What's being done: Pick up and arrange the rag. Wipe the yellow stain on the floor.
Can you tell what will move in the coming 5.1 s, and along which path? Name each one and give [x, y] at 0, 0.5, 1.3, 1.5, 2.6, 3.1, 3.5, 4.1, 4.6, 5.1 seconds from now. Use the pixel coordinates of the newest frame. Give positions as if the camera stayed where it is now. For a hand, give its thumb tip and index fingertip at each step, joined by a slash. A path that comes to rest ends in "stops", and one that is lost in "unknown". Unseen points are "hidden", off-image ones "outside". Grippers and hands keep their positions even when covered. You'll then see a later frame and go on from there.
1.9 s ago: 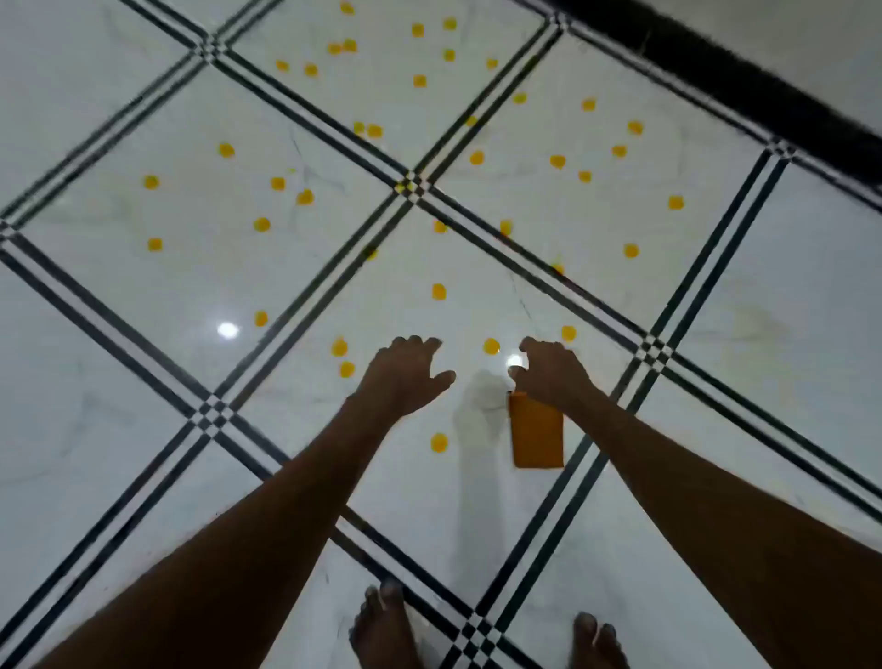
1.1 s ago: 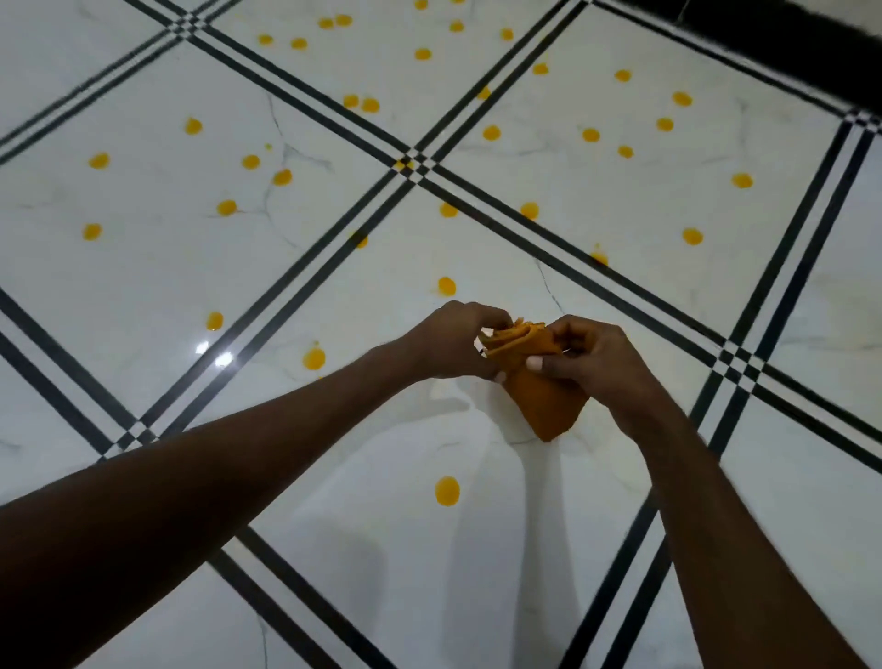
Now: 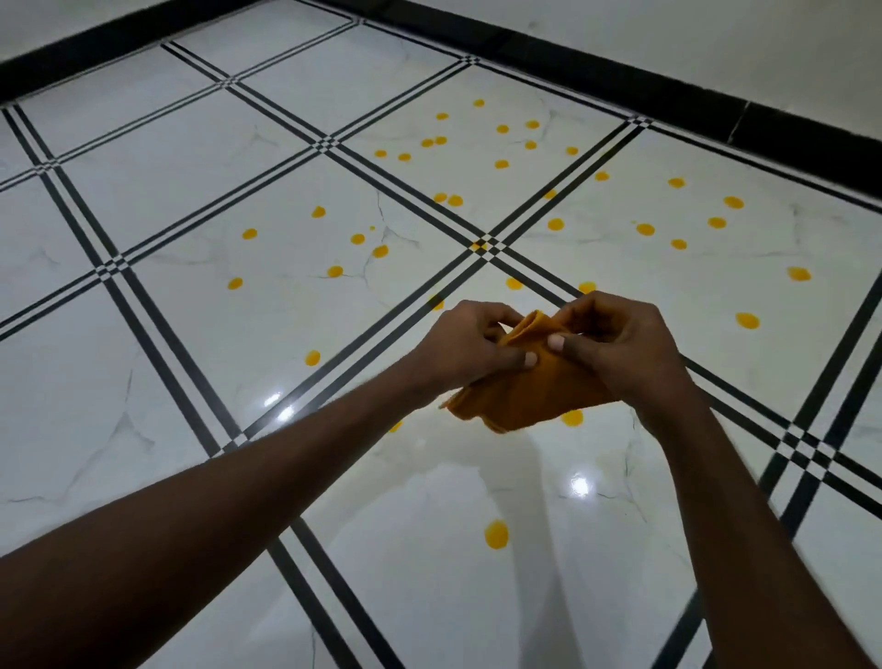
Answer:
orange rag: [526, 378] [489, 351] [537, 504] [449, 498] [474, 395] [436, 411] [474, 379] [473, 337] [542, 335] [542, 336]
left hand: [538, 354]/[533, 326] [474, 318]/[471, 304] [371, 460]/[383, 455] [369, 471]/[374, 447] [340, 519]/[311, 420] [370, 484]/[339, 393] [401, 425]/[379, 339] [394, 422]/[376, 347] [412, 421]/[384, 338] [477, 391]/[458, 309]
right hand: [548, 338]/[554, 323] [528, 337]/[528, 326] [505, 514]/[540, 470] [416, 513]/[434, 456] [447, 404]/[472, 363] [412, 421]/[436, 378] [446, 384]/[478, 354] [458, 350]/[460, 318] [518, 343]/[535, 313] [518, 346]/[531, 312]

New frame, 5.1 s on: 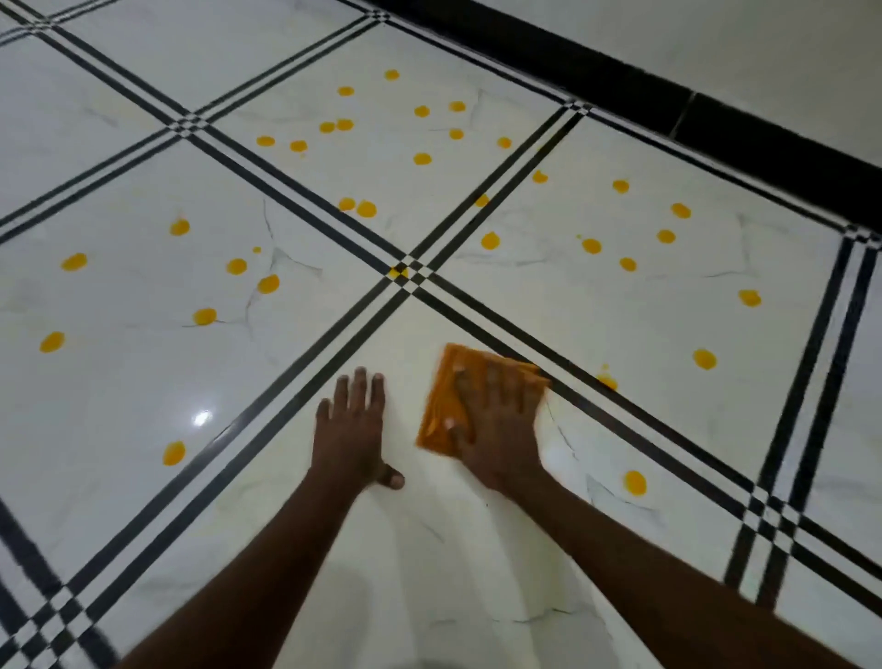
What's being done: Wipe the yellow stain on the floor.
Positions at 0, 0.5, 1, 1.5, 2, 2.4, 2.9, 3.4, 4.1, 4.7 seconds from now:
orange rag: [481, 406] [499, 380] [534, 436] [524, 501] [526, 458] [509, 429] [620, 393] [678, 400] [624, 366] [654, 308]
left hand: [404, 477]/[374, 369] [410, 480]/[380, 368] [452, 494]/[416, 380] [447, 493]/[417, 381] [404, 502]/[415, 381] [388, 499]/[412, 382] [387, 500]/[410, 383] [395, 481]/[412, 378] [497, 384]/[514, 289] [494, 381]/[525, 284]
right hand: [453, 413]/[467, 365] [471, 395]/[477, 351] [501, 450]/[514, 397] [493, 520]/[505, 454] [493, 469]/[507, 415] [474, 444]/[490, 395] [570, 393]/[599, 368] [641, 397]/[672, 369] [587, 372]/[608, 334] [616, 308]/[642, 284]

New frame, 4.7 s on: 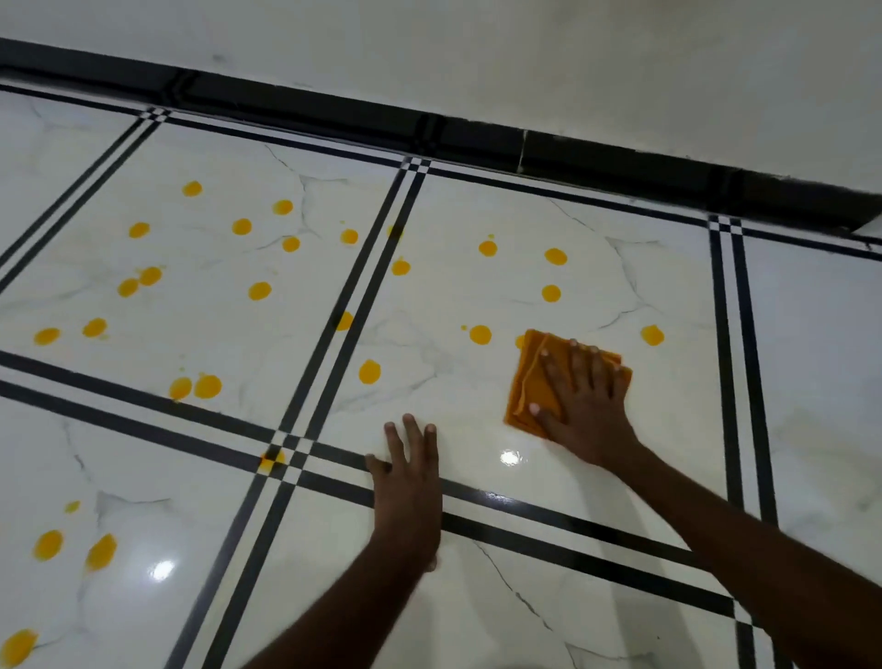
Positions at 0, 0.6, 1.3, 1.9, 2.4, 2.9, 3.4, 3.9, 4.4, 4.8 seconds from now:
orange rag: [568, 389] [565, 465] [573, 411] [667, 360] [654, 328] [625, 287] [558, 263] [538, 260] [540, 282] [584, 358]
left hand: [430, 552]/[423, 423] [446, 522]/[428, 422] [445, 522]/[428, 422] [497, 503]/[473, 382] [488, 482]/[443, 366] [475, 469]/[438, 362] [465, 467]/[437, 365] [470, 477]/[438, 373] stops
right hand: [530, 406]/[546, 360] [587, 452]/[620, 440] [536, 396]/[535, 369] [618, 336]/[665, 329] [614, 308]/[649, 291] [588, 270]/[633, 260] [522, 258]/[548, 238] [498, 260]/[518, 231] [498, 289]/[517, 259] [540, 367]/[555, 327]

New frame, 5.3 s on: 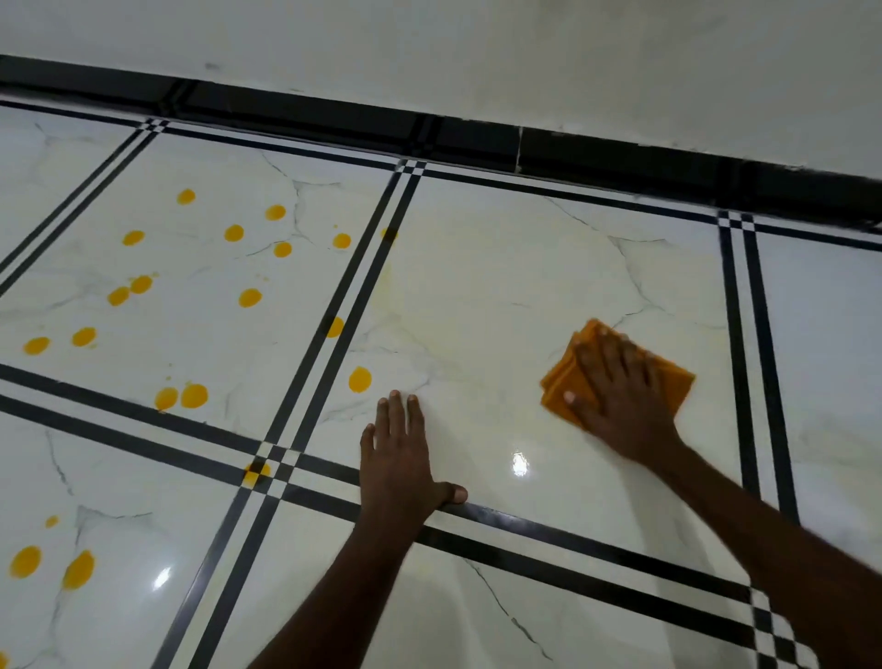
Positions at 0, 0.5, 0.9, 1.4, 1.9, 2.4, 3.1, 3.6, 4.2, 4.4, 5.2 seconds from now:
orange rag: [616, 383] [594, 407] [455, 396] [409, 265] [394, 242] [392, 251] [382, 373] [393, 405] [263, 473] [366, 421] [333, 409]
left hand: [468, 483]/[409, 389] [437, 516]/[372, 414] [368, 508]/[305, 398] [361, 488]/[304, 392] [331, 482]/[332, 452] [372, 520]/[316, 418] [340, 509]/[311, 402] [239, 643]/[216, 514] [247, 654]/[170, 541] [242, 656]/[164, 548] [241, 650]/[191, 512]
right hand: [569, 390]/[584, 346] [549, 415]/[562, 372] [412, 426]/[421, 374] [363, 279]/[387, 251] [344, 249]/[380, 219] [347, 264]/[371, 232] [333, 403]/[355, 350] [333, 439]/[363, 383] [214, 526]/[221, 453] [319, 453]/[337, 393] [282, 437]/[309, 381]

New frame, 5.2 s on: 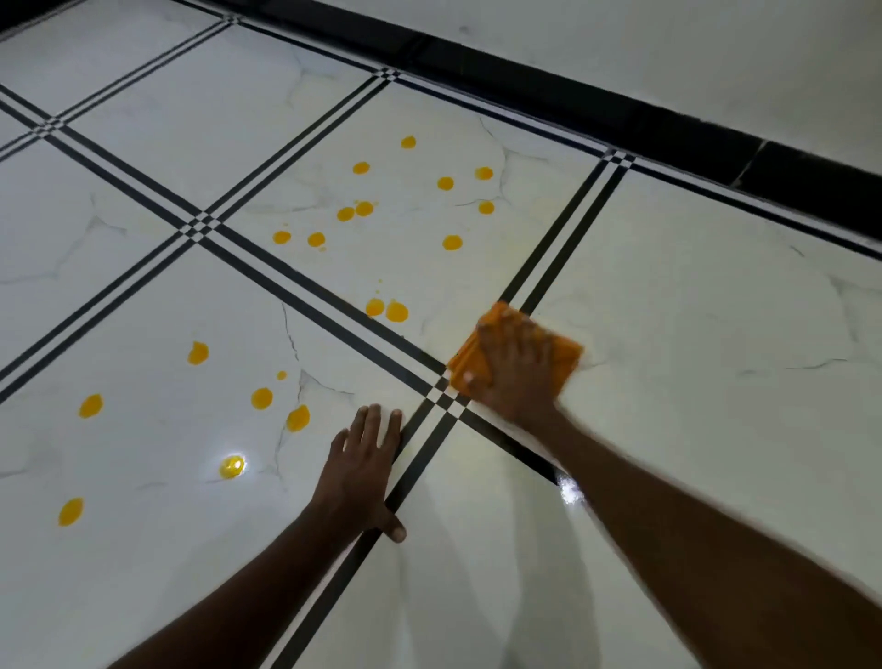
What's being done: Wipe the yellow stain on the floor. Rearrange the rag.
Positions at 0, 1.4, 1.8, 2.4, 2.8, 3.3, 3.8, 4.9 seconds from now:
orange rag: [514, 359] [438, 341] [394, 341] [232, 305] [236, 356] [187, 350] [220, 276] [214, 383]
left hand: [411, 524]/[393, 403] [375, 340]/[378, 346] [312, 305]/[320, 327] [163, 251]/[178, 262] [165, 290]/[178, 289] [125, 278]/[159, 253] [170, 379]/[186, 323] [129, 385]/[132, 345]
right hand: [469, 368]/[493, 329] [447, 272]/[423, 283] [437, 272]/[430, 271] [250, 274]/[280, 255] [219, 337]/[198, 340] [200, 283]/[177, 306] [188, 67]/[173, 117] [250, 302]/[241, 279]

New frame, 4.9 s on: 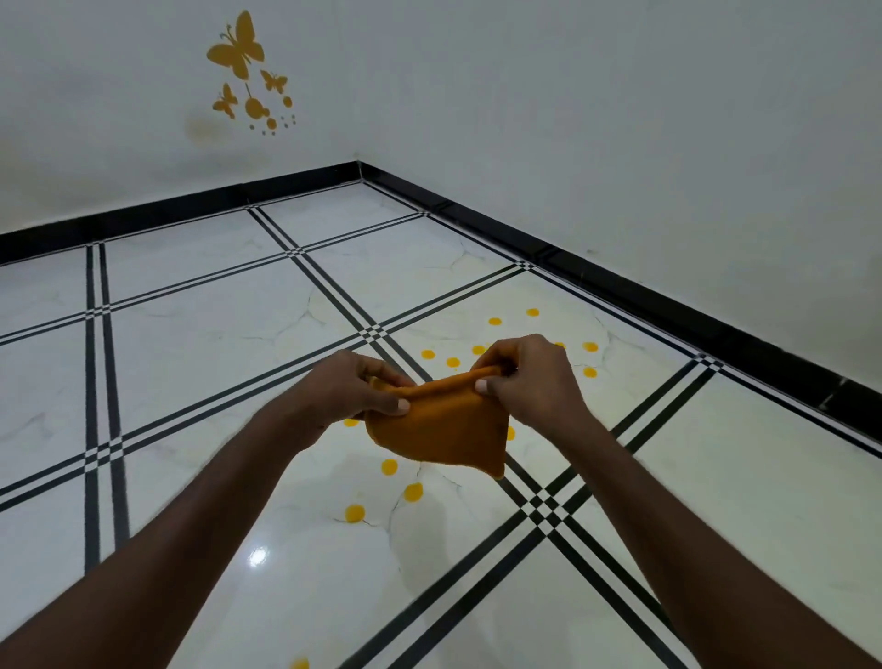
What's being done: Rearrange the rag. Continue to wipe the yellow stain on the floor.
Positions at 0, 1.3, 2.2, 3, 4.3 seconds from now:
orange rag: [444, 422] [442, 539] [418, 460] [276, 613] [299, 508]
left hand: [408, 407]/[410, 388] [262, 567]/[254, 530] [237, 630]/[226, 544] [213, 650]/[216, 555] [187, 580]/[171, 491]
right hand: [478, 383]/[476, 369] [420, 558]/[456, 521] [384, 477]/[410, 446] outside/[253, 591] [264, 547]/[282, 499]

